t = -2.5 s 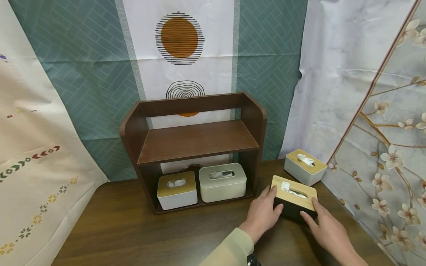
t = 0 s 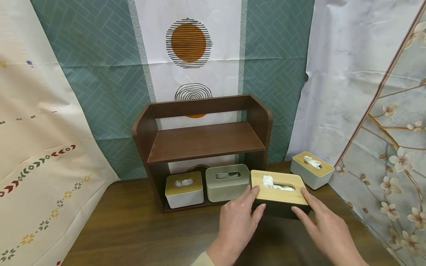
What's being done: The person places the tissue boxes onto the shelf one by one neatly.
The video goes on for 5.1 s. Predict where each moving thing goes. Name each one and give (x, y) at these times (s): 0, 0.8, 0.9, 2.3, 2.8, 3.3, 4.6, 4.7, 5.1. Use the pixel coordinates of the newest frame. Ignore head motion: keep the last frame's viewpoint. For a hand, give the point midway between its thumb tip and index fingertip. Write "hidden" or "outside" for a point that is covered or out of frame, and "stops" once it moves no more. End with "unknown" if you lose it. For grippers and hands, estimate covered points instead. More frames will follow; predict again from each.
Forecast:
black tissue box with wooden lid: (280, 194) (264, 179) (262, 178) (229, 141) (225, 135) stops
left hand: (261, 196) (244, 185) (243, 184) (211, 146) (206, 139) stops
right hand: (296, 197) (282, 184) (280, 183) (246, 141) (240, 134) (238, 132) (237, 132) (236, 132) (237, 136)

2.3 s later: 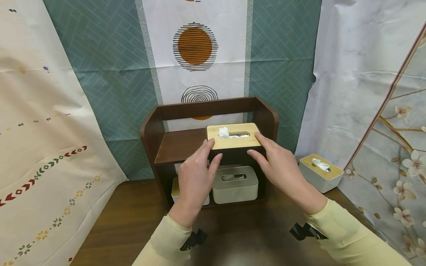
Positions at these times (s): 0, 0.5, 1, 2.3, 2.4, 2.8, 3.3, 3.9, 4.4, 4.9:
black tissue box with wooden lid: (234, 143) (230, 137) stops
left hand: (216, 148) (212, 141) stops
right hand: (251, 143) (245, 135) (243, 134) (242, 134) (242, 134) (242, 138) (240, 155) (247, 170) (260, 181) (275, 190)

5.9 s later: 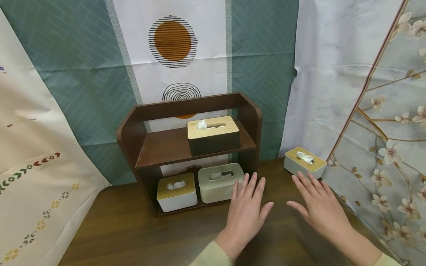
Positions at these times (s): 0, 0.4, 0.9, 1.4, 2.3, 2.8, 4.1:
light gray tissue box with wooden lid: (305, 164) (305, 164) (305, 164) (305, 164) (305, 164) (304, 163) (301, 176)
left hand: (268, 192) (275, 194) (286, 193) (286, 188) (284, 185) (283, 183) unknown
right hand: (289, 190) (297, 185) (302, 179) (300, 174) (298, 172) (297, 173) (298, 190)

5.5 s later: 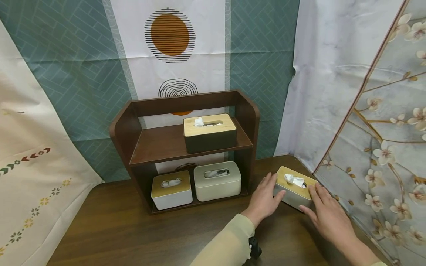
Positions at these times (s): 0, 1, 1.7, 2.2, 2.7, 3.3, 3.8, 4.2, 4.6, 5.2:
light gray tissue box with wooden lid: (296, 188) (295, 189) (294, 190) (293, 192) (291, 192) (282, 192) (267, 194) (252, 193) (237, 192) (213, 189)
left hand: (280, 183) (280, 185) (282, 187) (280, 189) (280, 190) (269, 191) (253, 195) (238, 194) (223, 194) (198, 193)
right hand: (303, 197) (304, 196) (304, 196) (302, 195) (303, 195) (295, 195) (280, 198) (265, 195) (249, 193) (225, 190)

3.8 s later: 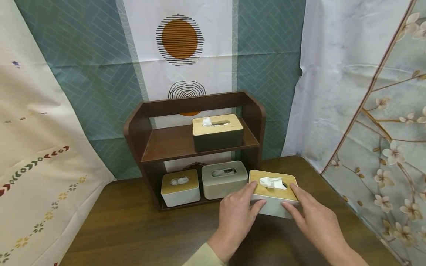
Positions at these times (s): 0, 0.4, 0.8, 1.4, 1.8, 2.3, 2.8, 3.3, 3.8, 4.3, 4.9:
light gray tissue box with wooden lid: (274, 192) (258, 191) (244, 189) (221, 186) (205, 184) (188, 177) (174, 165) (166, 155) (165, 145) (167, 140) (169, 137)
left hand: (260, 193) (245, 192) (230, 191) (206, 190) (190, 190) (171, 183) (157, 171) (147, 161) (147, 148) (148, 142) (152, 143)
right hand: (286, 196) (271, 193) (256, 191) (232, 187) (217, 185) (201, 177) (187, 163) (177, 152) (174, 141) (174, 137) (180, 134)

